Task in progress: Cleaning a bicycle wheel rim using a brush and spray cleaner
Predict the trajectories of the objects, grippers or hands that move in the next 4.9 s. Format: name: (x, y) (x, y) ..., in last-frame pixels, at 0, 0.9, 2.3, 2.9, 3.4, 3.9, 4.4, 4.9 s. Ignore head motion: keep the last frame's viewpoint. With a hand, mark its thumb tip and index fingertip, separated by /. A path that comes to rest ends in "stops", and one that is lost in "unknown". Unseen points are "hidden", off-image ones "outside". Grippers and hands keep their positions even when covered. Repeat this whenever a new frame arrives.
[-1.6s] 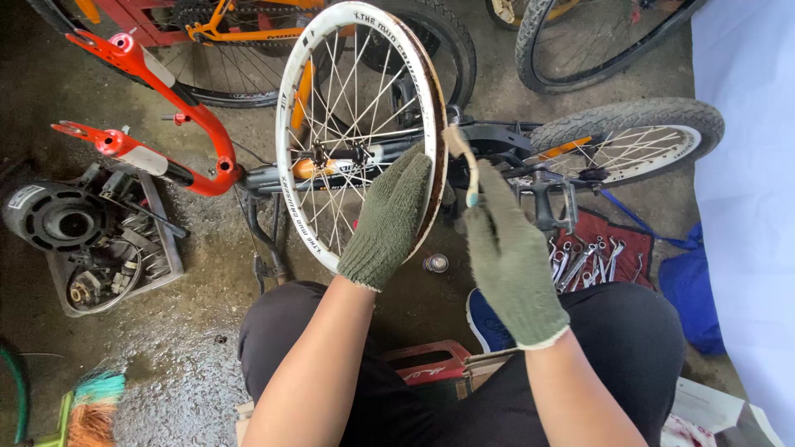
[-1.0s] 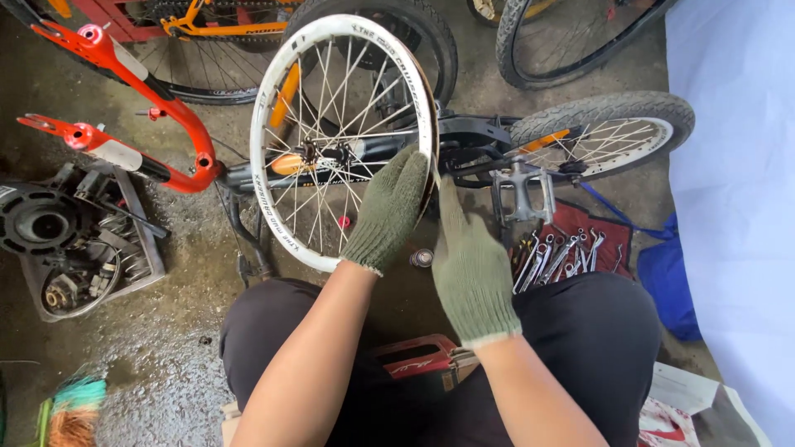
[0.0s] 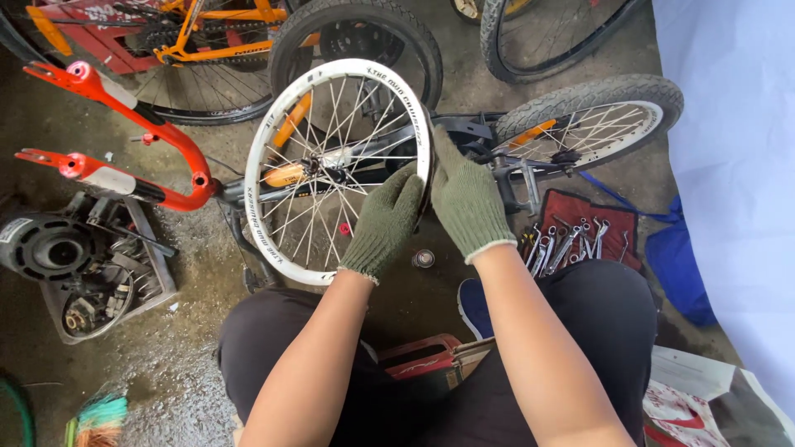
white spoked bicycle wheel rim: (338, 171) (333, 160) (271, 120) (234, 122) (271, 114) (261, 116) (281, 116) (273, 139)
small white and teal brush: (427, 179) (426, 179) (329, 169) (304, 222) (337, 192) (372, 243) (376, 228) (410, 218)
left hand: (433, 175)/(430, 165) (408, 168)/(410, 154) (305, 132)/(329, 126) (222, 153)/(259, 139) (294, 153)/(289, 115) (260, 127)/(291, 96) (280, 130)/(280, 112) (303, 114)/(288, 89)
right hand: (442, 163)/(441, 129) (439, 226)/(430, 178) (351, 214)/(336, 155) (352, 284)/(334, 240) (381, 256)/(358, 206) (413, 284)/(392, 253) (385, 257)/(396, 231) (410, 244)/(424, 224)

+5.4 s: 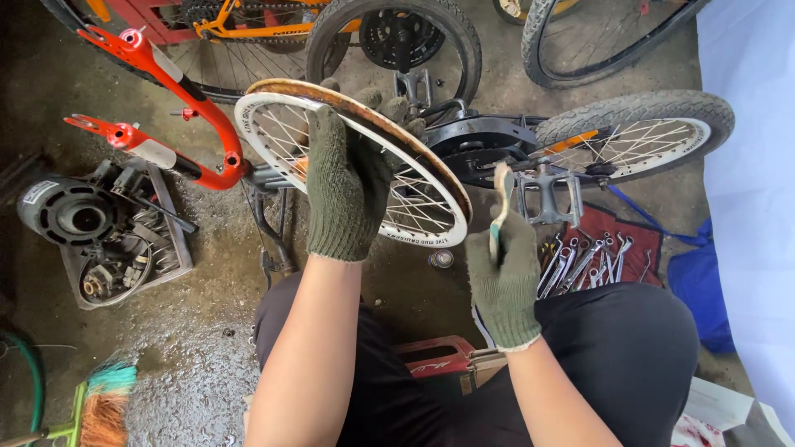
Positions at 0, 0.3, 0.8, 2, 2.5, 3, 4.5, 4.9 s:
white spoked bicycle wheel rim: (353, 164) (357, 170) (355, 204) (356, 245) (362, 241) (330, 229) (358, 202) (356, 192)
small white and teal brush: (501, 205) (474, 194) (457, 227) (389, 250) (388, 232) (352, 216) (470, 229) (463, 241)
left hand: (317, 105)/(347, 110) (312, 124)/(345, 119) (297, 154)/(332, 138) (332, 222)/(364, 225) (341, 211)/(359, 225) (283, 216)/(322, 207) (293, 183)/(322, 167) (297, 157)/(314, 160)
right hand: (480, 237)/(495, 211) (435, 214)/(464, 217) (430, 235)/(425, 238) (365, 285)/(381, 280) (374, 265)/(386, 268) (360, 243)/(371, 234) (467, 250)/(473, 254) (472, 270)/(476, 269)

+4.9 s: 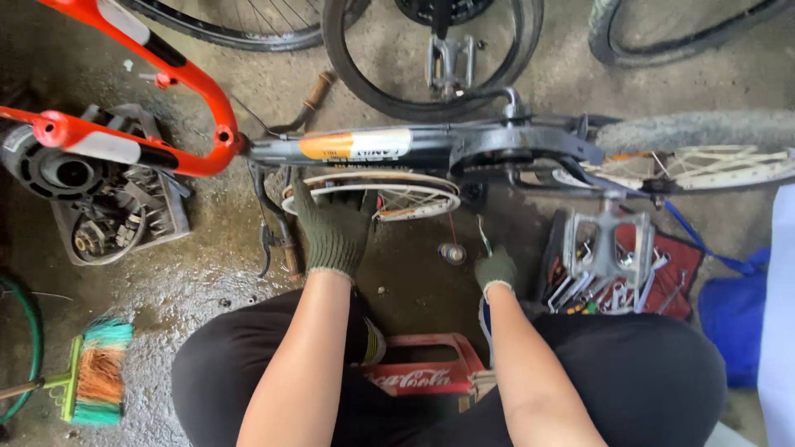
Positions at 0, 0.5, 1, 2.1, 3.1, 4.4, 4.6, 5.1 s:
white spoked bicycle wheel rim: (371, 196) (372, 189) (372, 196) (356, 274) (369, 267) (377, 256) (379, 246) (383, 244)
WD-40 spray can with red straw: (452, 253) (452, 253) (452, 253) (516, 325) (489, 322) (463, 317) (460, 318) (458, 311)
left hand: (302, 152)/(325, 149) (295, 147)/(318, 145) (299, 161)/(322, 157) (287, 231)/(335, 208) (312, 224)/(376, 219) (342, 240)/(392, 234) (344, 232)/(398, 225) (369, 225)/(412, 222)
right hand: (489, 269)/(493, 268) (460, 265)/(470, 246) (463, 256)/(464, 248) (551, 324)/(496, 266) (448, 331)/(479, 267) (437, 315)/(442, 289) (435, 316)/(435, 294) (435, 309)/(431, 287)

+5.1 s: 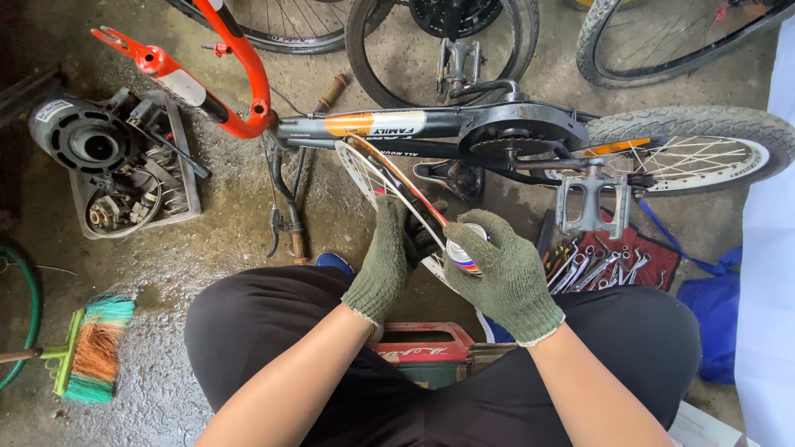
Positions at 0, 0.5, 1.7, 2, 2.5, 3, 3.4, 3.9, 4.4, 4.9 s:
white spoked bicycle wheel rim: (397, 209) (397, 206) (399, 208) (399, 210) (399, 211) (406, 220) (407, 220) (406, 220) (388, 220) (355, 209)
WD-40 spray can with red straw: (466, 251) (462, 248) (463, 248) (463, 248) (462, 248) (458, 245) (458, 245) (458, 245) (524, 230) (498, 222)
left hand: (387, 190)/(423, 190) (389, 187)/(422, 191) (397, 198)/(432, 194) (403, 193)/(436, 193) (399, 188)/(433, 194) (412, 193)/(429, 209) (407, 214)/(426, 224) (402, 208)/(430, 215) (348, 179)/(392, 180) (291, 183)/(335, 186)
right hand: (444, 256)/(444, 229) (445, 253)/(439, 230) (446, 254)/(441, 228) (446, 251)/(440, 227) (441, 251)/(442, 228) (437, 247)/(433, 228) (437, 246)/(433, 224) (438, 246)/(438, 219) (475, 236)/(507, 200) (461, 227)/(499, 189)

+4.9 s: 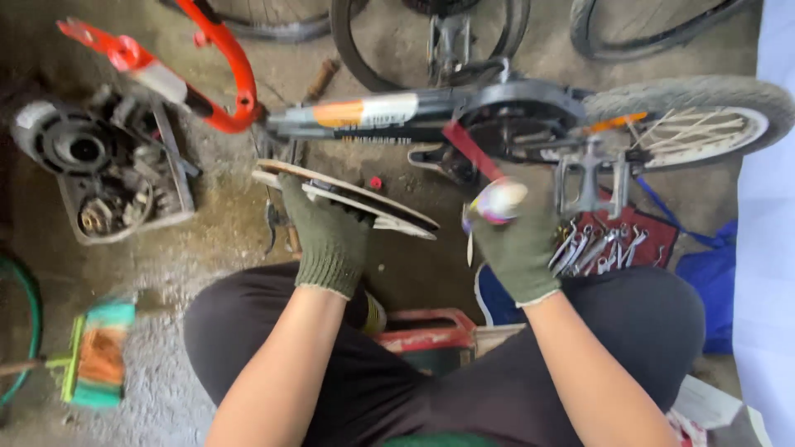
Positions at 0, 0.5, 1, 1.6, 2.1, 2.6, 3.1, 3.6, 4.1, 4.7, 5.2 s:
white spoked bicycle wheel rim: (347, 200) (344, 191) (351, 190) (374, 184) (385, 173) (390, 170) (380, 199) (385, 214) stops
small white and teal brush: (470, 238) (470, 238) (470, 238) (470, 238) (469, 237) (464, 229) (466, 213) (416, 196) (420, 208) (405, 180) (409, 179)
WD-40 spray can with red straw: (492, 206) (468, 198) (451, 209) (444, 212) stops
left hand: (278, 177)/(325, 177) (267, 174)/(316, 163) (289, 186)/(337, 151) (326, 169)/(366, 166) (329, 152)/(380, 166) (330, 168)/(381, 148) (325, 160)/(376, 171) (395, 173)/(412, 189) (402, 183)/(430, 192) (383, 176)/(413, 183) (399, 184)/(430, 179)
right hand: (455, 213)/(491, 172) (441, 208)/(482, 169) (437, 219)/(453, 195) (435, 224)/(450, 199) (468, 251)/(475, 247) (472, 246)/(474, 252) (484, 228)/(485, 228) (432, 235)/(420, 205) (428, 239)/(422, 205) (419, 215)/(414, 192) (415, 210)/(410, 185)

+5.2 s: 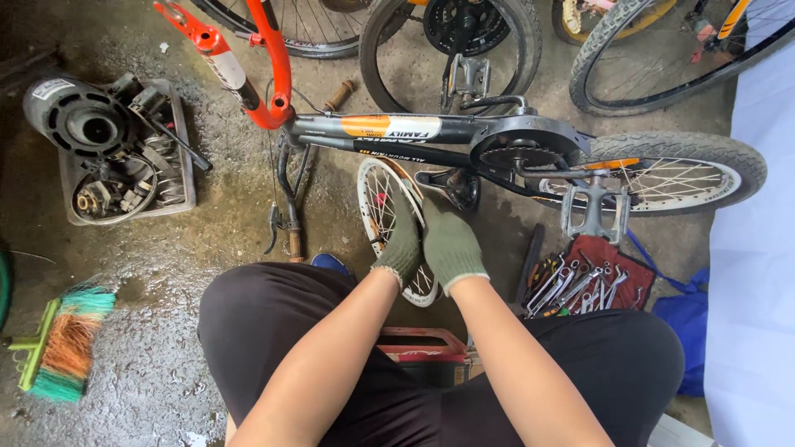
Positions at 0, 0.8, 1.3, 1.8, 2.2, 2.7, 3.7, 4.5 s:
white spoked bicycle wheel rim: (397, 231) (392, 233) (389, 230) (390, 224) (387, 223) (375, 223) (421, 140) (437, 139)
small white and teal brush: (420, 199) (415, 193) (423, 212) (431, 231) (432, 238) (423, 227) (535, 167) (557, 174)
left hand: (417, 201)/(446, 200) (414, 198)/(436, 200) (387, 185)/(420, 194) (369, 178)/(411, 194) (367, 172)/(401, 189) (360, 168)/(392, 189) (446, 63)/(477, 56) (447, 177)/(463, 120)
right hand: (430, 226)/(426, 203) (433, 226)/(425, 199) (426, 229)/(423, 211) (444, 261)/(439, 233) (445, 274)/(437, 244) (434, 253)/(427, 231) (478, 188)/(476, 192) (492, 170)/(501, 188)

